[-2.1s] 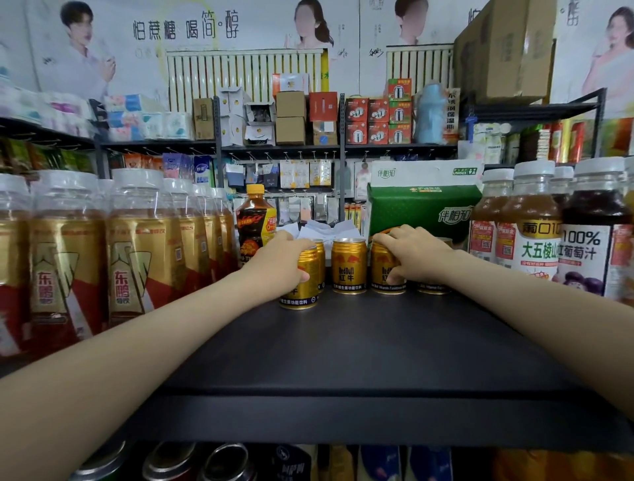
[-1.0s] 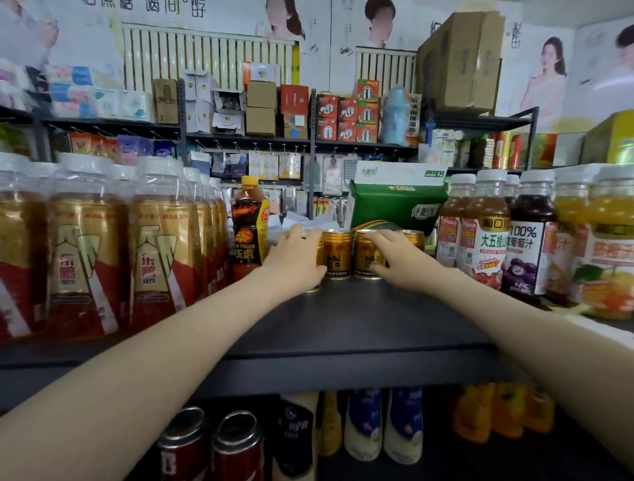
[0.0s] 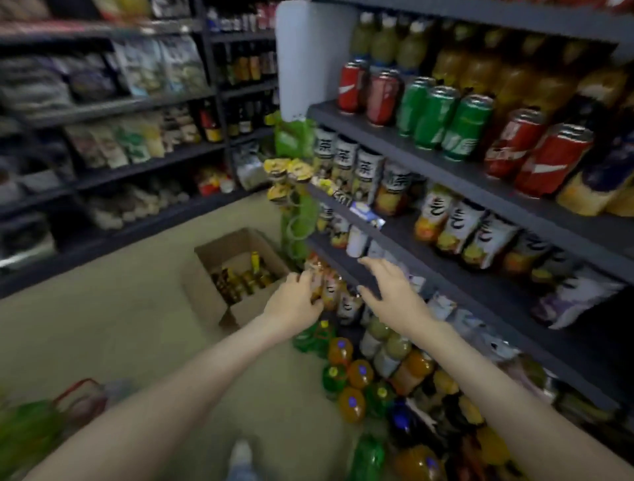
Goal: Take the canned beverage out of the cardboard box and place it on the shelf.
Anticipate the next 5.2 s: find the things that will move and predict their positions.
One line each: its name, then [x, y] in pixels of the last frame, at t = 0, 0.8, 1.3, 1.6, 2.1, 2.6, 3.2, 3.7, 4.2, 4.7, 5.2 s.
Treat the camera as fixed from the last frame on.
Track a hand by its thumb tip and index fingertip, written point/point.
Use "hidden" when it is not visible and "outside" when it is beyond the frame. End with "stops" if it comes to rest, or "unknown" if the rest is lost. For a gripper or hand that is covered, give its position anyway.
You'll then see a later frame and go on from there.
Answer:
gold Red Bull can: hidden [237, 282] [237, 282] [237, 282] [239, 282] [222, 221] [265, 159] [436, 195] outside outside outside
gold Red Bull can: hidden [249, 277] [249, 277] [249, 277] [247, 276] [239, 225] [286, 171] [485, 238] outside outside outside
left hand: [323, 299]/[313, 272] [185, 253]/[187, 244] [217, 263]/[216, 257] [232, 280]/[229, 270] [245, 284]/[234, 277] [229, 223]/[222, 211] [269, 165]/[280, 146] [452, 188]/[480, 159] outside outside outside
right hand: [357, 281]/[356, 255] [236, 249]/[235, 234] [258, 249]/[256, 237] [251, 270]/[249, 254] [244, 279]/[247, 269] [235, 225]/[247, 216] [270, 166]/[307, 164] [450, 226]/[535, 217] outside outside outside

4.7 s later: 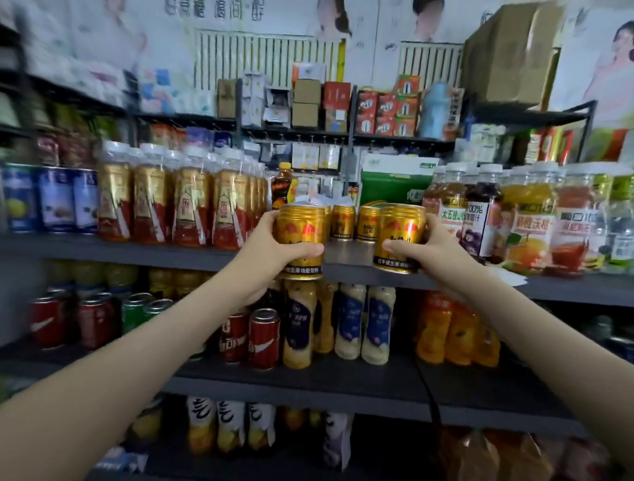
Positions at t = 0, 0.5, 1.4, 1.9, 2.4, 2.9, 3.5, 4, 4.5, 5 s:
gold Red Bull can: [300, 241] [300, 210] [327, 224] [382, 223] [377, 230] [370, 227] stops
gold Red Bull can: [399, 238] [352, 226] [350, 223] [348, 225] [345, 226] [343, 225] stops
left hand: [331, 251]/[296, 213] [317, 216]/[303, 188] [344, 226]/[320, 202] [351, 227]/[354, 192] [346, 223]/[346, 205] [344, 223]/[337, 207] [341, 225]/[353, 198] [319, 267]/[319, 248] outside outside
right hand: [378, 245]/[401, 216] [341, 235]/[369, 208] [339, 198]/[353, 188] [370, 214]/[377, 210] [366, 225]/[381, 214] [361, 243]/[372, 206] [355, 233]/[365, 192] [327, 278]/[328, 249] outside outside

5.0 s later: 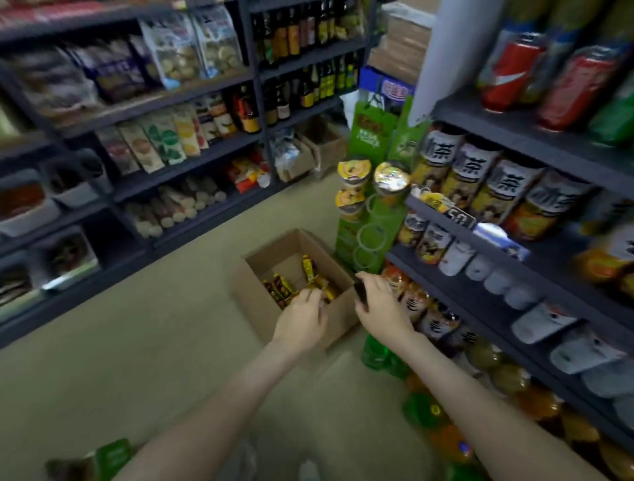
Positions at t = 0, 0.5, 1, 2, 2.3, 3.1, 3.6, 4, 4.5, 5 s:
gold Red Bull can: hidden [307, 308] [307, 308] [302, 302] [289, 269] [460, 289] outside outside hidden hidden
gold Red Bull can: hidden [328, 292] [328, 292] [322, 283] [303, 251] [508, 306] outside hidden hidden hidden
left hand: [324, 306]/[323, 295] [269, 294]/[268, 282] [282, 291]/[278, 288] [306, 297]/[294, 299] [289, 263]/[283, 262] [479, 300]/[471, 288] outside unknown
right hand: [357, 295]/[356, 269] [317, 279]/[314, 255] [325, 280]/[321, 271] [320, 291]/[315, 279] [301, 255]/[298, 239] [503, 302]/[524, 262] outside unknown

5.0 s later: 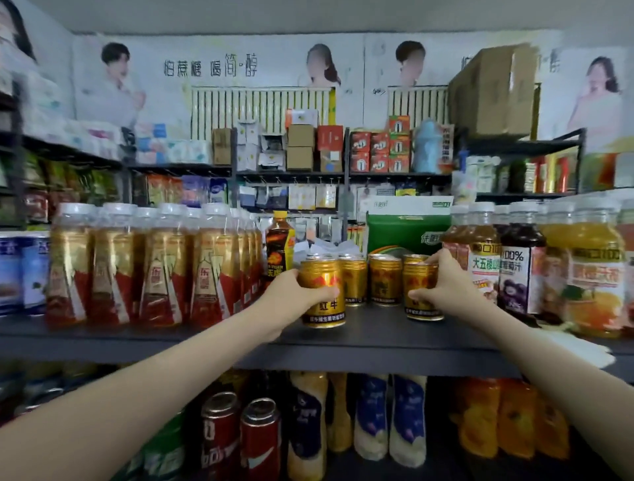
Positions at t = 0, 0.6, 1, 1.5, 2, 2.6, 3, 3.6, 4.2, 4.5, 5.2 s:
gold Red Bull can: [422, 288] [419, 283] [413, 288] [420, 273] stops
left hand: [341, 290]/[328, 275] [338, 287]/[311, 248] [327, 288]/[323, 256] [327, 286]/[329, 258] [329, 286]/[324, 265] [323, 303]/[325, 252] [326, 301]/[328, 255] [330, 312]/[318, 274] outside unknown
right hand: [407, 294]/[426, 265] [412, 290]/[413, 258] [399, 290]/[390, 242] [351, 293]/[338, 253] [353, 288]/[354, 257] [352, 284]/[342, 253] [358, 290]/[356, 251] [356, 326]/[353, 302] outside outside outside

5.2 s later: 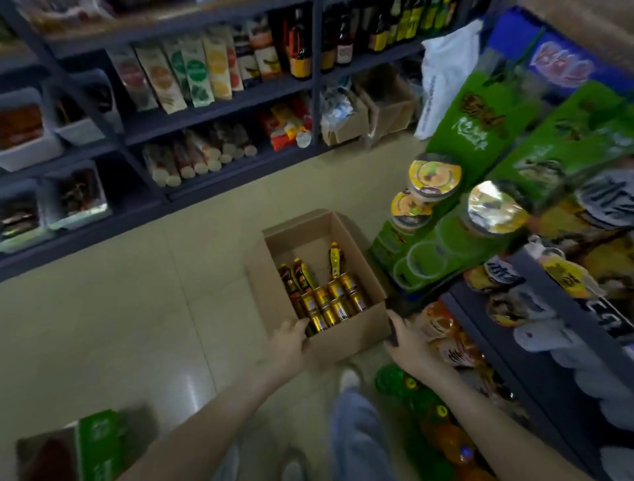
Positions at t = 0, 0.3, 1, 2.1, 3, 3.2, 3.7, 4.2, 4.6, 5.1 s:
gold Red Bull can: [330, 315] [330, 315] [317, 305] [315, 256] outside hidden hidden hidden hidden hidden
gold Red Bull can: [341, 309] [341, 309] [335, 306] [346, 264] outside hidden hidden hidden hidden hidden
left hand: [308, 339]/[305, 313] [309, 311]/[304, 294] [326, 301]/[317, 286] [322, 264]/[311, 242] outside unknown
right hand: [385, 344]/[387, 308] [358, 317]/[356, 296] [325, 305]/[332, 292] [339, 258]/[354, 249] outside unknown

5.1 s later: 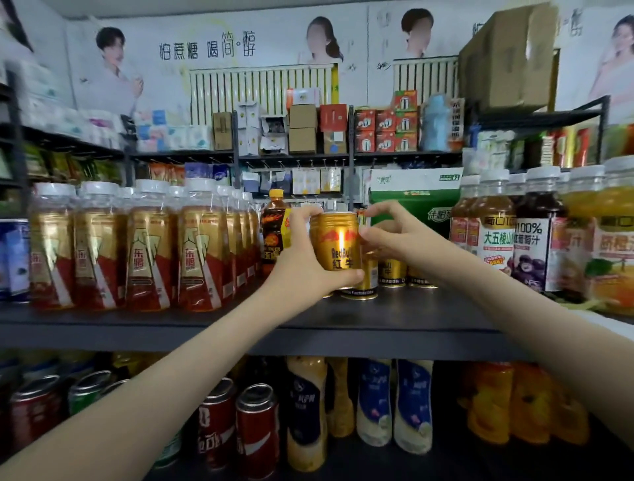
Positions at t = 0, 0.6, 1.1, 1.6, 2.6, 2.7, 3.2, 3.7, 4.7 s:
gold Red Bull can: [336, 245] [407, 271] [394, 267] [389, 268] hidden hidden hidden hidden hidden
gold Red Bull can: [364, 279] [363, 271] [363, 271] [349, 268] hidden hidden hidden hidden hidden
left hand: [363, 273]/[326, 210] [370, 284]/[382, 239] [372, 283]/[376, 226] [359, 290]/[353, 259] unknown
right hand: [350, 237]/[362, 218] [390, 286]/[407, 249] [387, 296]/[386, 226] [388, 296]/[387, 255] unknown

